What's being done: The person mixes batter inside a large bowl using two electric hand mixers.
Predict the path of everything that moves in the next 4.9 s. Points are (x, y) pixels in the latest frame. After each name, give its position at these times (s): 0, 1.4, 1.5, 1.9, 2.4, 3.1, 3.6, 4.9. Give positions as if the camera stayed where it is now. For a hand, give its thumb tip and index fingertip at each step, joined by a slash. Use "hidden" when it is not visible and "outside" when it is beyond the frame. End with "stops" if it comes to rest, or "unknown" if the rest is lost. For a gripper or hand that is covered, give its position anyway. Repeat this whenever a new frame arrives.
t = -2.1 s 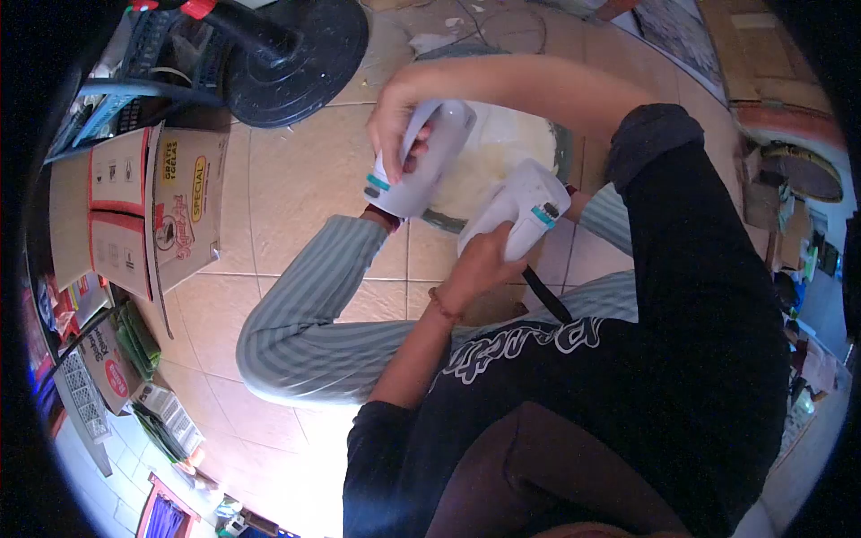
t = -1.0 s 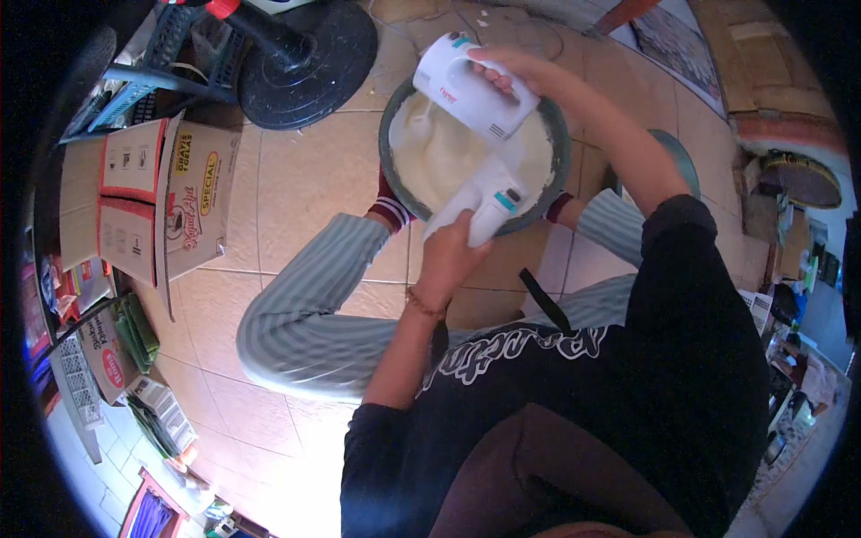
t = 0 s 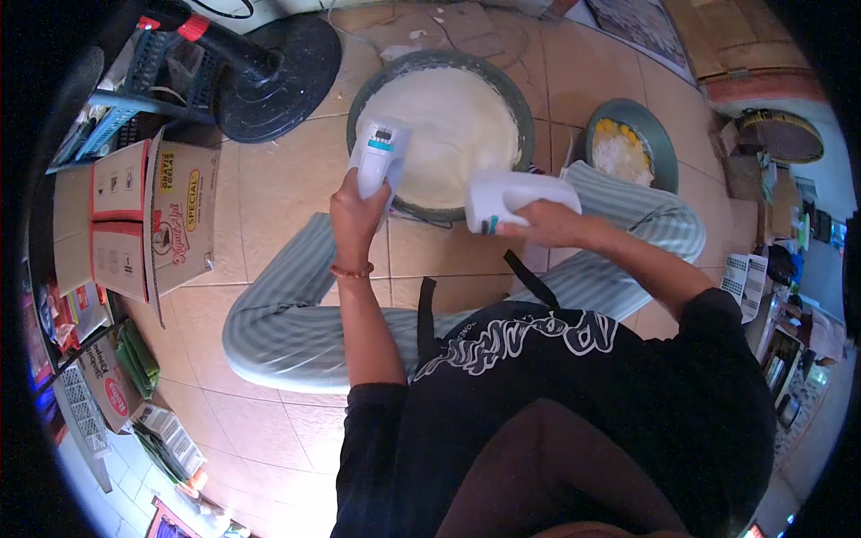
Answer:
white electric hand mixer: (519, 202) (466, 62) (448, 59) (385, 100) (393, 160) (411, 94) (499, 82) (489, 157)
white electric hand mixer: hidden (456, 201) (466, 200) (475, 192) (477, 187) (457, 189) (396, 173) (376, 164)
right hand: (501, 232)/(513, 217) (466, 39)/(472, 52) (432, 32)/(446, 47) (352, 99)/(376, 96) (380, 190)/(392, 177) (393, 65)/(408, 79) (505, 54)/(511, 71) (509, 137)/(506, 149)

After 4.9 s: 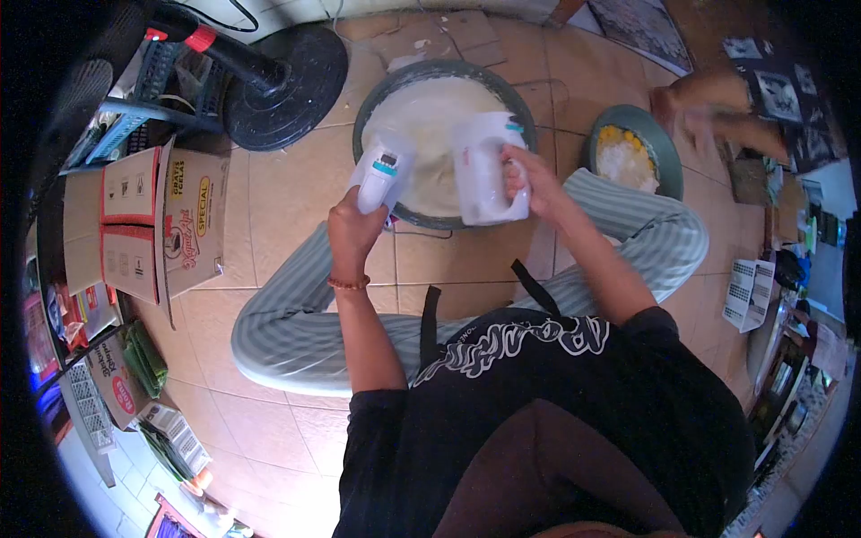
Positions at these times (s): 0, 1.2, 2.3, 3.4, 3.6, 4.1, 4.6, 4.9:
white electric hand mixer: (491, 167) (392, 107) (421, 98) (509, 216) (466, 226) (504, 156) (478, 78) (424, 73)
white electric hand mixer: (381, 175) (478, 195) (455, 194) (377, 169) (378, 167) (388, 183) (447, 209) (471, 206)
left hand: (383, 205)/(369, 196) (483, 238)/(474, 207) (469, 225)/(447, 203) (384, 188)/(365, 188) (385, 188)/(366, 187) (389, 214)/(375, 204) (451, 240)/(445, 224) (475, 242)/(469, 215)
right hand: (511, 147)/(507, 158) (363, 104)/(381, 105) (409, 67)/(421, 81) (488, 244)/(502, 225) (449, 240)/(465, 243) (524, 133)/(521, 142) (487, 54)/(489, 65) (399, 51)/(421, 68)

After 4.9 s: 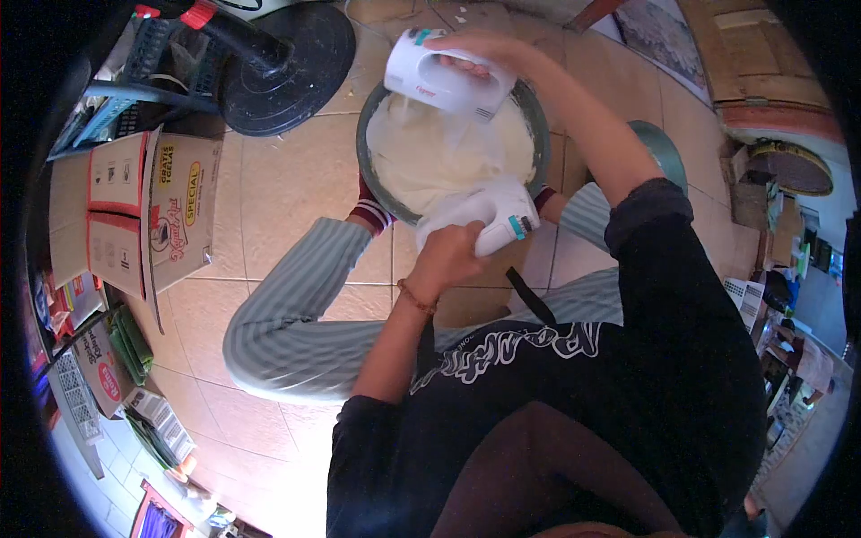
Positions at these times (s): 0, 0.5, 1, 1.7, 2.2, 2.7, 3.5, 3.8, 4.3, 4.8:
white electric hand mixer: (448, 75) (393, 140) (420, 179) (475, 82) (546, 155) (503, 237) (531, 142) (500, 82) (410, 97) (408, 169)
white electric hand mixer: (482, 219) (491, 215) (491, 209) (419, 184) (384, 169) (382, 171) (413, 200) (455, 215) (482, 211) (490, 209)
left hand: (483, 258)/(478, 228) (495, 261)/(489, 224) (499, 253)/(487, 225) (425, 213)/(399, 199) (392, 189)/(368, 189) (390, 190)/(368, 192) (413, 234)/(402, 218) (459, 251)/(451, 227) (489, 253)/(477, 218) (500, 255)/(484, 219)
right hand: (424, 48)/(444, 68) (367, 151)/(380, 144) (407, 209)/(422, 191) (478, 54)/(486, 68) (540, 153)/(555, 165) (482, 269)/(493, 251) (545, 122)/(544, 132) (507, 57)/(510, 72) (382, 85)/(403, 91) (398, 200)/(408, 184)

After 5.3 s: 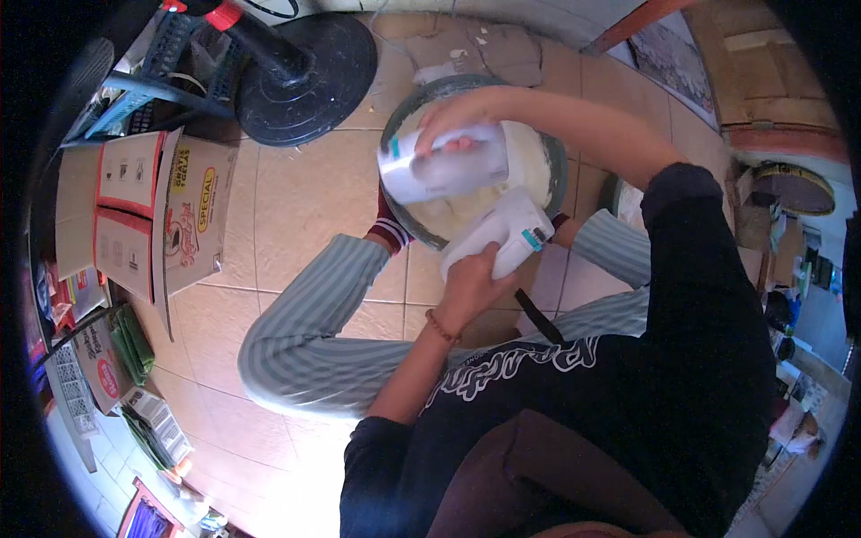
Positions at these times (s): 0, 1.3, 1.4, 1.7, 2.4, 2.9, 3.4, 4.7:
white electric hand mixer: (443, 161) (547, 248) (528, 259) (489, 257) (549, 137) (470, 99) (419, 167) (540, 121)
white electric hand mixer: (500, 234) (410, 192) (409, 190) (413, 192) (452, 232) (497, 240) (501, 237) (413, 202)
left hand: (510, 273)/(496, 250) (414, 212)/(390, 207) (415, 213)/(391, 205) (416, 214)/(393, 206) (447, 266)/(442, 248) (493, 275)/(489, 248) (505, 281)/(498, 242) (418, 227)/(396, 218)
right hand: (418, 153)/(434, 158) (529, 284)/(542, 263) (509, 293)/(516, 267) (486, 241)/(488, 265) (567, 114)/(561, 121) (448, 72)/(464, 90) (398, 185)/(408, 175) (552, 93)/(556, 112)

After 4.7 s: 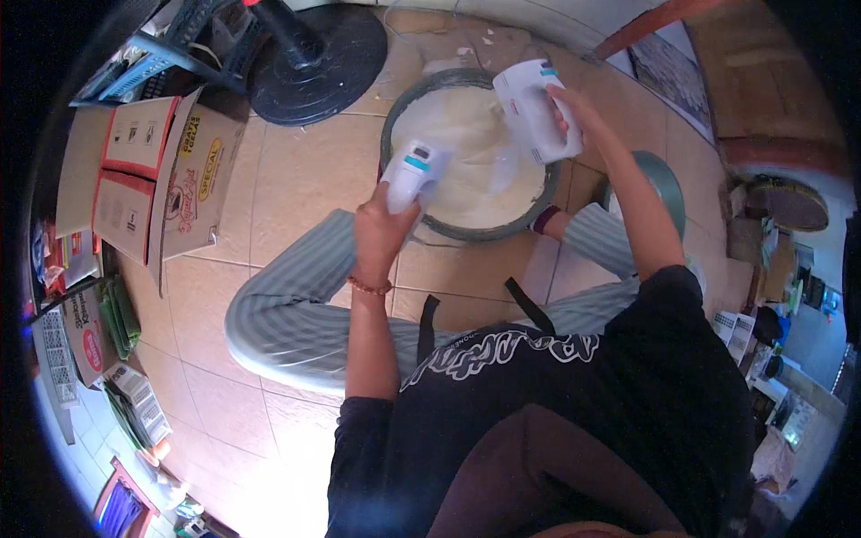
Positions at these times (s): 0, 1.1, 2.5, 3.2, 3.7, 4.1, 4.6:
white electric hand mixer: (537, 112) (482, 219) (427, 111) (436, 164) (471, 103) (542, 119) (543, 224)
white electric hand mixer: (412, 176) (410, 169) (491, 218) (496, 217) (470, 210) (423, 182) (409, 169)
left hand: (415, 200)/(394, 190) (410, 191)/(390, 183) (498, 253)/(489, 227) (505, 257)/(496, 224) (477, 241)/(461, 216) (425, 204)/(403, 199) (412, 190)/(389, 182)
right hand: (549, 86)/(552, 104) (489, 202)/(487, 221) (400, 102)/(418, 106) (416, 177)/(432, 173) (474, 74)/(478, 88) (551, 97)/(555, 112) (528, 252)/(537, 244)

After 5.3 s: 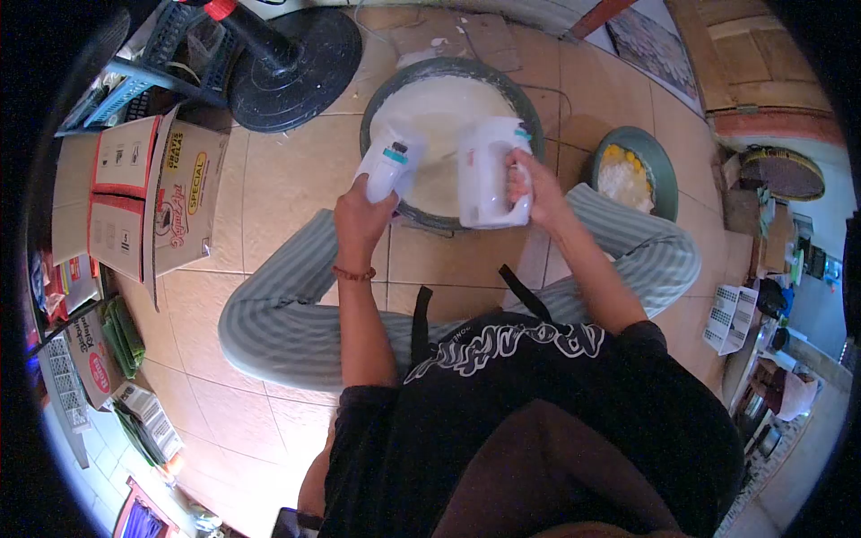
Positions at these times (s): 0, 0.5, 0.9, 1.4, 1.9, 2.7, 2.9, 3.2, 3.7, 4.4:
white electric hand mixer: (494, 172) (513, 92) (440, 73) (400, 128) (418, 162) (492, 85) (527, 115) (540, 175) (472, 230) (525, 137)
white electric hand mixer: (389, 167) (437, 197) (474, 204) (480, 197) (482, 195) (405, 177) (375, 168) (379, 164) (382, 163) (416, 191)
left hand: (392, 190)/(373, 182) (440, 228)/(433, 205) (475, 238)/(470, 212) (488, 241)/(475, 208) (490, 241)/(478, 206) (405, 200)/(385, 189) (380, 190)/(360, 184) (383, 186)/(364, 179) (386, 183)/(367, 180) (412, 224)/(405, 205)
right hand: (517, 151)/(511, 163) (528, 69)/(527, 81) (421, 46)/(437, 64) (377, 133)/(397, 132) (398, 185)/(417, 174) (504, 57)/(506, 72) (531, 95)/(538, 111) (533, 178)/(542, 186) (458, 235)/(475, 253) (538, 116)/(538, 128)

